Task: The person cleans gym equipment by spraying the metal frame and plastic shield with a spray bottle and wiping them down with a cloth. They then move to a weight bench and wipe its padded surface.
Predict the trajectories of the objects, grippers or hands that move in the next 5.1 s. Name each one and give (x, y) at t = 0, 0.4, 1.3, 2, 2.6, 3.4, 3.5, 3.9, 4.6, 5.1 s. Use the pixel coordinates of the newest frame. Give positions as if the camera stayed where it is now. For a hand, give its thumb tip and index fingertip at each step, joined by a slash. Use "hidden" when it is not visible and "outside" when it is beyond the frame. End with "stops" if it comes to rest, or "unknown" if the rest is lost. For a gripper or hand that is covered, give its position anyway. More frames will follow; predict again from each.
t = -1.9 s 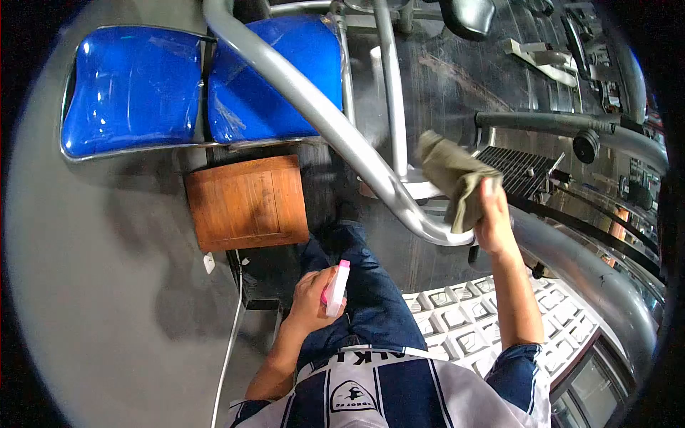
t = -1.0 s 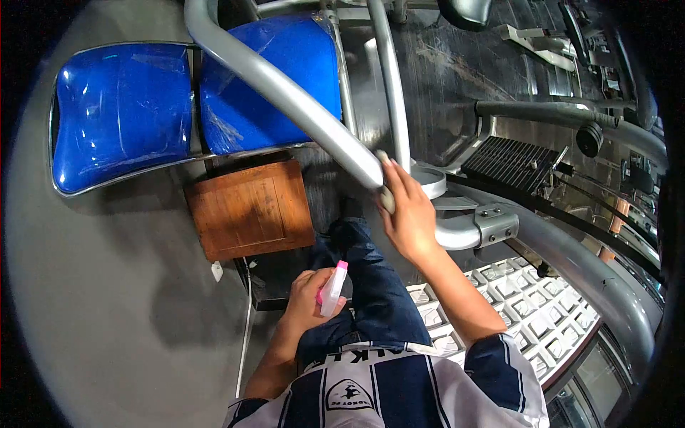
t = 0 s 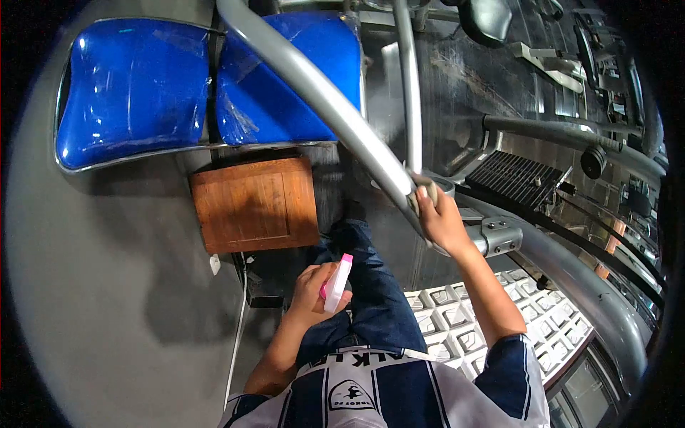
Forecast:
spray bottle with pink nozzle: (335, 287) (328, 300) (260, 236) (225, 193) (233, 190) (283, 212) (293, 222) (304, 242) (318, 217) (309, 214)
olive green cloth: (422, 196) (272, 74) (313, 93) (263, 63) (265, 63) (316, 80) (361, 121) (433, 215) (424, 203) (283, 31)
left hand: (347, 289)/(341, 263) (340, 302)/(335, 279) (281, 236)/(267, 210) (248, 188)/(240, 161) (258, 190)/(254, 165) (311, 215)/(304, 186) (321, 226)/(315, 198) (325, 249)/(322, 223) (342, 223)/(330, 196) (332, 217)/(318, 195)
right hand: (419, 188)/(415, 172) (292, 121)/(290, 108) (312, 117)/(302, 78) (265, 75)/(270, 21) (265, 75)/(271, 22) (306, 78)/(328, 59) (353, 118)/(364, 97) (430, 190)/(415, 192) (400, 181)/(389, 190) (283, 0)/(262, 10)

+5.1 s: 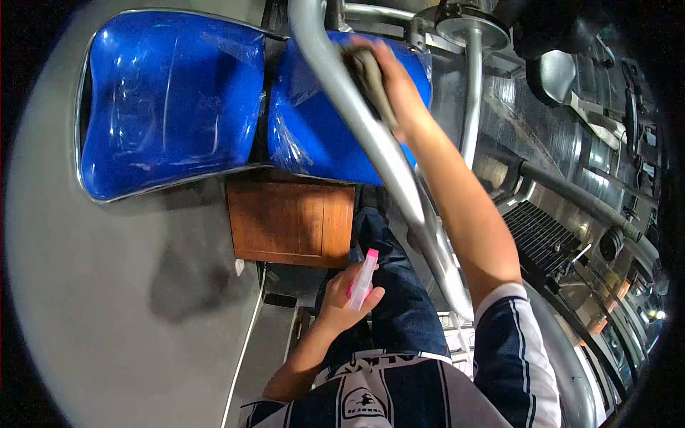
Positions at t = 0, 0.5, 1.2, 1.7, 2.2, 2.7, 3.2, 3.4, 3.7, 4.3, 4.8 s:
spray bottle with pink nozzle: (363, 282) (365, 305) (317, 332) (330, 311) (313, 269) (277, 253) (256, 164) (250, 142) (247, 128) (293, 234) (308, 275)
olive green cloth: (368, 81) (330, 91) (370, 273) (368, 135) (363, 151) (363, 150) (364, 148) (363, 150) (363, 151) (365, 152) (366, 156)
left hand: (383, 290)/(373, 265) (380, 309)/(375, 286) (335, 339)/(328, 316) (350, 322)/(345, 295) (336, 281)/(333, 253) (300, 256)/(296, 227) (281, 168)/(273, 152) (272, 144)/(260, 136) (271, 128)/(261, 130) (313, 238)/(303, 233) (328, 283)/(319, 263)
right hand: (376, 43)/(346, 44) (342, 158)/(347, 142) (360, 281)/(362, 256) (349, 161)/(365, 104) (348, 154)/(377, 97) (348, 152)/(377, 97) (346, 151)/(377, 98) (343, 150)/(376, 98) (344, 150)/(377, 98) (347, 152)/(377, 98) (364, 175)/(385, 103)

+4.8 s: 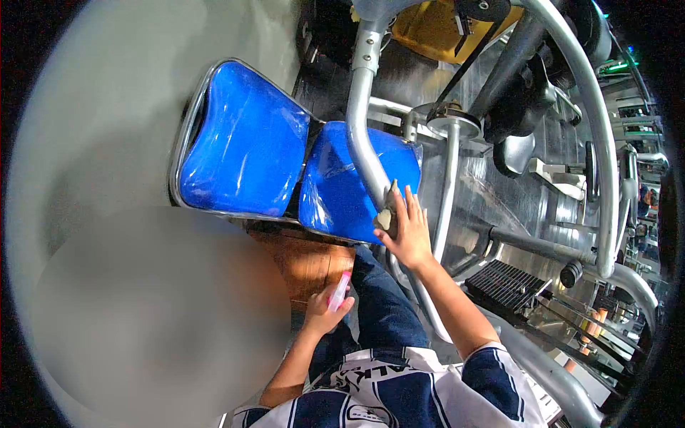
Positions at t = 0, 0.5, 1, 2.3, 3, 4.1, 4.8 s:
spray bottle with pink nozzle: (338, 293) (348, 281) (340, 290) (338, 276) (350, 274) (356, 282) (349, 269)
olive green cloth: (386, 215) (352, 121) hidden (380, 73) (374, 82) (365, 139) (390, 180)
left hand: (354, 298)/(346, 286) (360, 284)/(355, 272) (353, 292)/(344, 279) (354, 275)/(345, 264) (364, 275)/(354, 264) (372, 283)/(357, 272) (363, 270)/(355, 258)
right hand: (383, 227)/(400, 186) (346, 135)/(357, 105) (362, 201)/(364, 193) (374, 70)/(379, 65) (374, 74)/(368, 78) (367, 138)/(371, 129) (391, 171)/(385, 180)

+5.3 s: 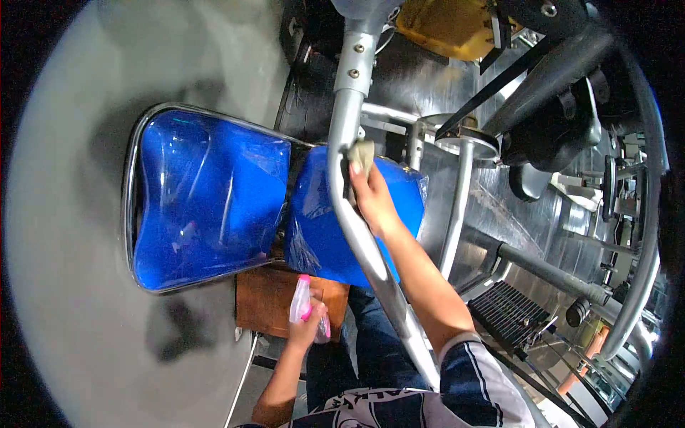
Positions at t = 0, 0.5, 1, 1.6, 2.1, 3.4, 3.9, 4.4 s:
spray bottle with pink nozzle: (304, 306) (294, 216) (295, 214) (350, 222) (360, 224) (373, 225) stops
olive green cloth: (361, 162) (359, 215) (362, 223) (443, 119) (341, 112) (386, 111) (337, 46) (370, 74)
left hand: (320, 303)/(315, 290) (319, 216)/(309, 200) (328, 211)/(315, 199) (384, 228)/(377, 196) (395, 213)/(378, 188) (400, 212)/(387, 192) (403, 215)/(387, 192) (402, 218)/(387, 195)
right hand: (353, 162)/(349, 156) (364, 252)/(360, 209) (362, 249)/(368, 207) (445, 126)/(443, 114) (358, 148)/(338, 130) (388, 128)/(388, 113) (334, 62)/(332, 41) (368, 93)/(377, 70)

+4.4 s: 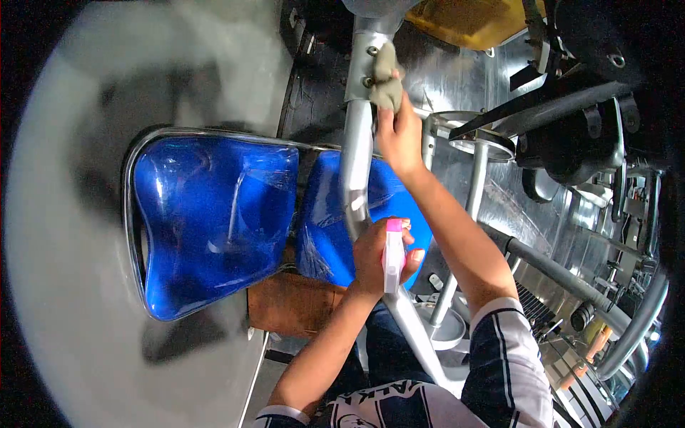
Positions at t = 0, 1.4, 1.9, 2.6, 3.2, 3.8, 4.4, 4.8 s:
spray bottle with pink nozzle: (393, 257) (399, 252) (389, 250) (395, 255) (305, 312) (290, 402) outside outside
olive green cloth: (385, 81) (326, 66) (315, 101) (297, 157) (300, 153) (398, 320) (437, 389) outside
left hand: (420, 247)/(405, 222) (416, 241)/(403, 218) (414, 237)/(400, 218) (424, 247)/(403, 219) (327, 312)/(324, 296) (302, 400)/(299, 389) outside outside
right hand: (383, 104)/(393, 76) (343, 67)/(332, 49) (330, 97)/(329, 91) (312, 163)/(312, 146) (308, 160)/(314, 142) (378, 312)/(384, 307) (441, 388)/(444, 380) outside

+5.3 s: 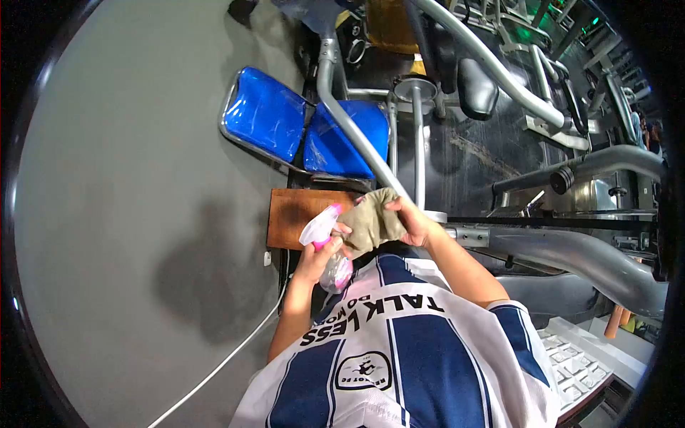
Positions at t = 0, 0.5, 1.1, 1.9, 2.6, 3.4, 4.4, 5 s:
spray bottle with pink nozzle: (327, 244) (377, 251) (377, 261) (308, 262) (233, 232) (257, 82) (280, 110) (272, 68)
olive green cloth: (371, 220) (435, 192) (440, 225) (431, 215) (357, 225) (332, 160) (324, 108) (326, 64)
left hand: (337, 238)/(340, 217) (393, 250)/(386, 226) (392, 263)/(390, 250) (322, 256)/(318, 246) (243, 227)/(243, 220) (269, 74)/(263, 76) (292, 107)/(289, 104) (279, 68)/(281, 63)
right hand: (383, 200)/(365, 200) (444, 181)/(433, 179) (445, 236)/(433, 221) (432, 208)/(426, 210) (364, 226)/(360, 219) (340, 160)/(335, 157) (333, 110)/(331, 106) (333, 61)/(330, 61)

